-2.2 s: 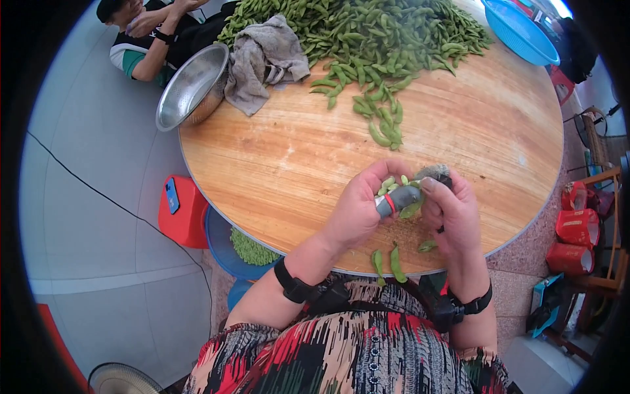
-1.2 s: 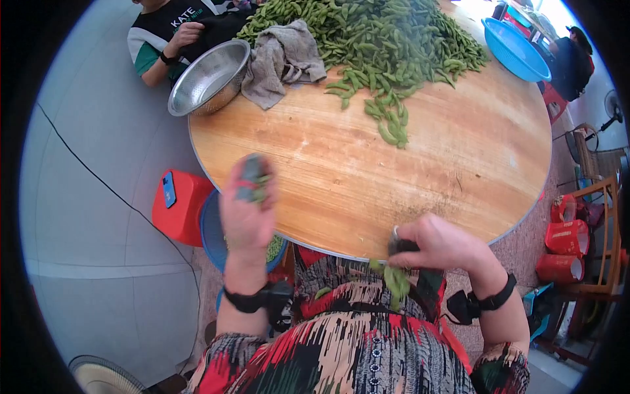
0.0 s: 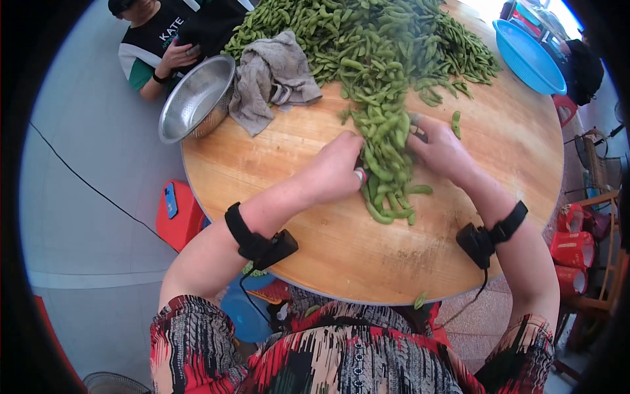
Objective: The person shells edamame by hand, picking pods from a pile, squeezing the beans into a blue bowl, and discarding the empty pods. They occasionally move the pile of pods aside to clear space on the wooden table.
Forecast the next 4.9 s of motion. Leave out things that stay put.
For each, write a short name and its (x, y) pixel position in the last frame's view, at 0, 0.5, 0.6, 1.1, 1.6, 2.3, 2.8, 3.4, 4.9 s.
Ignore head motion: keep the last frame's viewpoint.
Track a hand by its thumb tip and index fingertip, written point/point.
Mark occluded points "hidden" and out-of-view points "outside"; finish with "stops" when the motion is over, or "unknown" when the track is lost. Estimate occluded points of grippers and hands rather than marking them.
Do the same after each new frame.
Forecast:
small black-handled shelling blade: (415, 129) (451, 216) (439, 215) (446, 251) (414, 277) (415, 273) (420, 230) (416, 280) (442, 267)
bunch of green edamame pods: (386, 156) (391, 185) stops
green edamame pod: hidden hidden hidden (422, 252) (398, 262) (393, 261) hidden hidden hidden
left hand: (364, 167)/(370, 145) (384, 284)/(397, 267) (404, 270)/(414, 255) (409, 251)/(420, 238) (395, 250)/(398, 245) (397, 274)/(397, 260) (386, 302)/(403, 293) (399, 250)/(399, 240) (412, 273)/(409, 215)
right hand: (405, 134)/(402, 118) (444, 221)/(454, 218) (434, 219)/(442, 213) (437, 256)/(433, 257) (414, 267)/(406, 282) (403, 269)/(401, 276) (413, 236)/(423, 232) (419, 263)/(410, 277) (423, 271)/(423, 261)

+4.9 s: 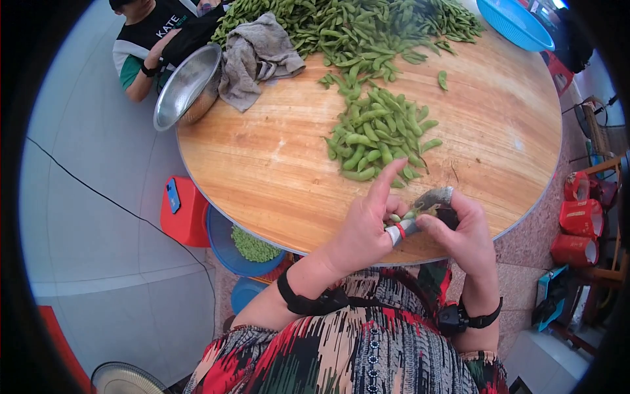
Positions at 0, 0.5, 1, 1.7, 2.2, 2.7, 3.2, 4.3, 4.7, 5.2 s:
small black-handled shelling blade: (443, 213) (428, 217) (443, 149) (420, 229) (412, 237) (417, 193) (424, 205) (434, 197) (420, 186) (414, 215)
green edamame pod: hidden hidden hidden (401, 206) (394, 224) (404, 186) hidden hidden hidden hidden
left hand: (411, 224)/(398, 158) (396, 240)/(421, 220) (374, 179)/(382, 182) (395, 200)/(394, 193) (386, 217)/(398, 211) (389, 205)/(397, 171) (403, 230)/(411, 221) (402, 206)/(406, 183) (408, 249)/(421, 240) (389, 194)/(390, 190)
right hand: (422, 219)/(421, 209) (417, 231)/(411, 234) (440, 155)/(447, 146) (423, 215)/(407, 224) (411, 220)/(401, 225) (406, 207)/(397, 211) (420, 203)/(417, 213) (419, 201)/(424, 201) (420, 192)/(428, 186) (412, 206)/(404, 212)

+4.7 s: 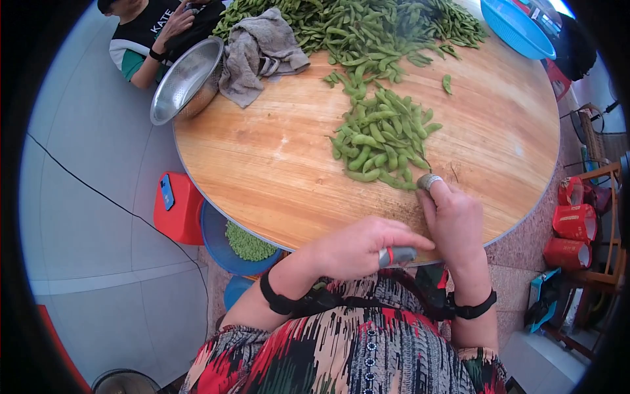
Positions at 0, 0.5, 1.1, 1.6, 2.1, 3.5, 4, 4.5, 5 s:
small black-handled shelling blade: (425, 188) (422, 217) (416, 217) (421, 216) (425, 218) (410, 219) (417, 227) (429, 175) (431, 188)
green edamame pod: hidden (406, 210) (401, 199) (406, 202) (388, 198) hidden hidden hidden hidden
green edamame pod: hidden hidden hidden hidden hidden (392, 203) (400, 214) (374, 184) hidden
left hand: (414, 251)/(427, 242) (398, 196)/(399, 191) (398, 184)/(391, 188) (405, 191)/(399, 196) (406, 207)/(410, 191) (395, 187)/(387, 188) (393, 196)/(391, 200) (367, 186)/(375, 170) (389, 227)/(400, 198)
right hand: (424, 194)/(432, 188) (421, 208)/(412, 214) (418, 200)/(410, 218) (419, 200)/(400, 199) (424, 208)/(417, 213) (404, 210)/(405, 229) (408, 214)/(401, 221) (405, 180)/(407, 189) (417, 189)/(422, 194)

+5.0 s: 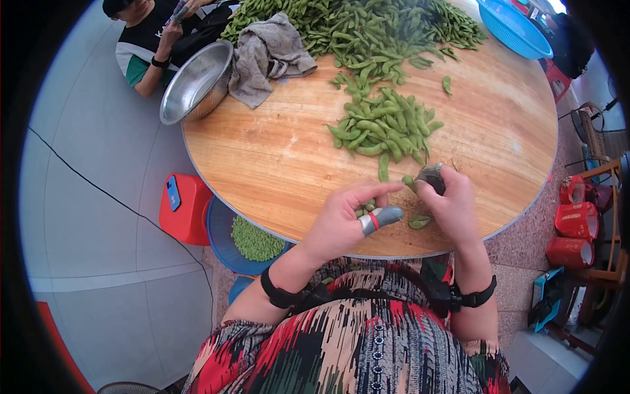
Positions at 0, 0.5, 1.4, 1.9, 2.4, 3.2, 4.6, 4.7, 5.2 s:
small black-handled shelling blade: (433, 181) (418, 208) (423, 213) (427, 195) (428, 191) (405, 188) (413, 205) (414, 210) (426, 163)
green edamame pod: hidden hidden hidden hidden hidden (389, 183) (391, 177) (394, 189) (406, 212)
handful of shelled beans: (365, 208) hidden hidden (383, 192) (381, 192) hidden hidden hidden hidden
left hand: (396, 217)/(405, 190) (394, 179)/(399, 177) (397, 175)/(402, 178) (409, 195)/(411, 182) (401, 193)/(404, 179) (375, 210)/(392, 197) (395, 183)/(400, 183) (394, 185)/(400, 188) (408, 198)/(407, 198)
right hand: (421, 182)/(425, 187) (420, 193)/(409, 204) (422, 197)/(410, 207) (413, 194)/(411, 198) (415, 186)/(416, 183) (409, 191)/(405, 182) (413, 190)/(403, 196) (413, 193)/(402, 198) (421, 168)/(431, 164)

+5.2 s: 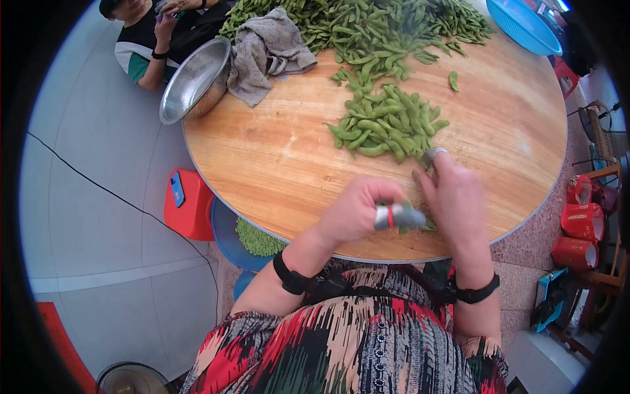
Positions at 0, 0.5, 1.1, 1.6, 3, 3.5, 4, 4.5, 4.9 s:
small black-handled shelling blade: (429, 165) (439, 171) (420, 192) (405, 206) (432, 191) (415, 233) (379, 177) (442, 184) (423, 208)
left hand: (408, 205)/(408, 204) (404, 198)/(410, 170) (395, 179)/(400, 173) (390, 182)/(394, 178) (413, 227)/(429, 203) (284, 180)/(290, 165) (211, 211)/(204, 191) (403, 189)/(405, 171) (402, 179)/(406, 169)
right hand: (424, 171)/(435, 167) (429, 167)/(436, 168) (409, 191)/(405, 202) (405, 197)/(397, 205) (432, 194)/(428, 200) (399, 251)/(407, 247) (369, 179)/(382, 174) (430, 186)/(422, 191) (425, 187)/(415, 205)

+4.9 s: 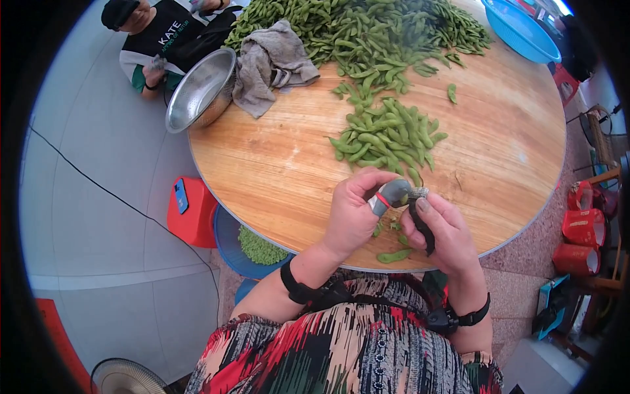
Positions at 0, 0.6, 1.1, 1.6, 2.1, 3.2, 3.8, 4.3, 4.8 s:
small black-handled shelling blade: (419, 220) (416, 210) (430, 229) (440, 211) (434, 204) (437, 216) (407, 225) (408, 235) (403, 235)
green edamame pod: (405, 198) (400, 190) (414, 207) (411, 219) hidden hidden hidden hidden hidden
green edamame pod: hidden hidden hidden hidden hidden hidden (393, 200) (384, 211) (390, 218)
left hand: (399, 191)/(403, 182) (409, 203)/(410, 193) (398, 201)/(413, 194) (407, 225)/(411, 210) (397, 218)/(413, 203) (402, 206)/(404, 193) (391, 203)/(388, 206) (381, 196)/(381, 196) (383, 203)/(388, 208)
right hand: (421, 199)/(412, 217) (411, 208)/(404, 212) (426, 207)/(418, 218) (424, 212)/(428, 214) (421, 201)/(424, 204) (437, 194)/(427, 202) (405, 220)/(398, 233) (409, 214)/(398, 230) (403, 219)/(389, 222)

